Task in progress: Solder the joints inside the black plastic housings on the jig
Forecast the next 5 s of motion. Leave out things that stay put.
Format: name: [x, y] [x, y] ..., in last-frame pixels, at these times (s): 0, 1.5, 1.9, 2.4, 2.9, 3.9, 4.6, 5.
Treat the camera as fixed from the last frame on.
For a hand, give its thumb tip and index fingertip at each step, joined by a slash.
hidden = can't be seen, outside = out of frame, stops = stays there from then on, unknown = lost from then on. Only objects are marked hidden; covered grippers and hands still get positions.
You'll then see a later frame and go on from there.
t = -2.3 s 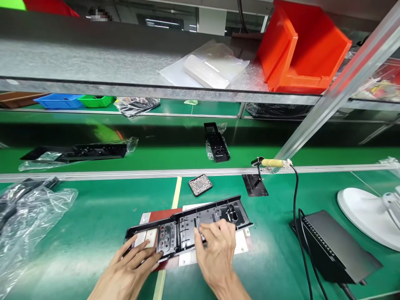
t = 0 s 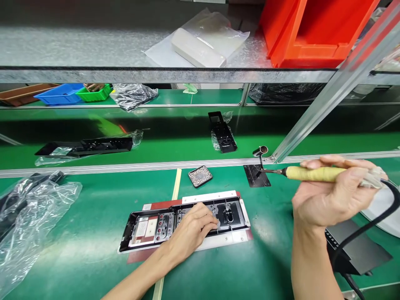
yellow-handled soldering iron: [316, 174] [232, 215] [226, 216] [229, 212] [230, 213] [236, 214] [234, 218] [234, 222]
left hand: [216, 223]/[221, 225] [195, 225]/[201, 217] [193, 213]/[199, 210] [199, 173]/[200, 175] [199, 173]/[199, 178] [213, 207]/[218, 211] [210, 209]/[218, 206] [199, 171]/[199, 175]
right hand: [358, 166]/[349, 164] [236, 198]/[228, 211] [226, 204]/[220, 213] [225, 213]/[219, 219] [228, 211]/[222, 218] [243, 201]/[237, 210] [239, 207]/[233, 216] [239, 212]/[232, 220]

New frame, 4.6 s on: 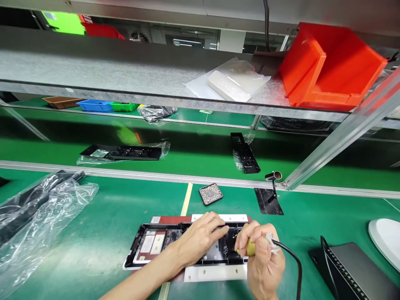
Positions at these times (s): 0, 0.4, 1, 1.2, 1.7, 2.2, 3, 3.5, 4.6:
left hand: [222, 233]/[230, 231] [210, 189]/[209, 193] [203, 209]/[204, 212] [197, 234]/[199, 237] [204, 251]/[205, 255] [196, 258]/[206, 252] [205, 192]/[207, 194] [213, 192]/[209, 193] [202, 233]/[206, 235]
right hand: [260, 235]/[253, 245] [261, 241]/[252, 250] [253, 246]/[248, 253] [251, 243]/[247, 251] [253, 243]/[249, 251] [252, 241]/[248, 250] [255, 239]/[249, 249] [257, 234]/[249, 243] [254, 235]/[249, 243]

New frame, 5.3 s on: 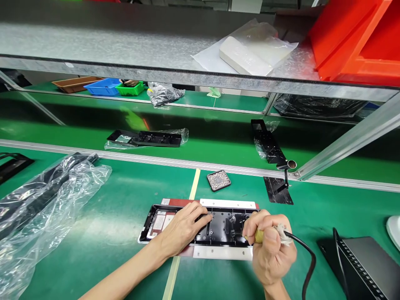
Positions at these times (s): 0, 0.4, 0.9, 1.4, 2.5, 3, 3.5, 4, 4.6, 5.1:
yellow-handled soldering iron: [261, 236] [259, 235] [258, 235] [253, 230] [241, 228] [244, 227] [241, 229] stops
left hand: [202, 220]/[213, 217] [202, 234]/[211, 229] [204, 243]/[212, 234] [205, 225]/[211, 217] [201, 221]/[207, 216] [202, 222]/[207, 217] [202, 224]/[207, 219] [203, 223]/[206, 218] [204, 223]/[202, 226] [204, 223]/[202, 226]
right hand: [269, 226]/[262, 231] [268, 225]/[262, 230] [266, 224]/[260, 230] [263, 220]/[256, 224] [260, 209]/[253, 228] [267, 207]/[256, 227] [267, 209]/[253, 229] [269, 213]/[256, 232] stops

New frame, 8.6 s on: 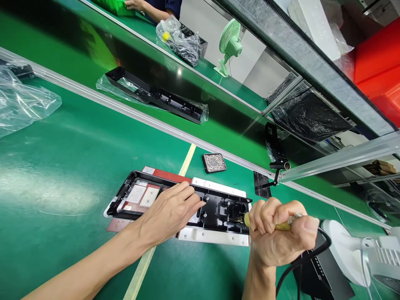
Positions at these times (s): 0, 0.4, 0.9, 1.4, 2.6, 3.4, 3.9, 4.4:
yellow-handled soldering iron: [265, 222] [264, 222] [264, 222] [265, 222] [285, 228] [283, 230] [275, 225] [271, 223]

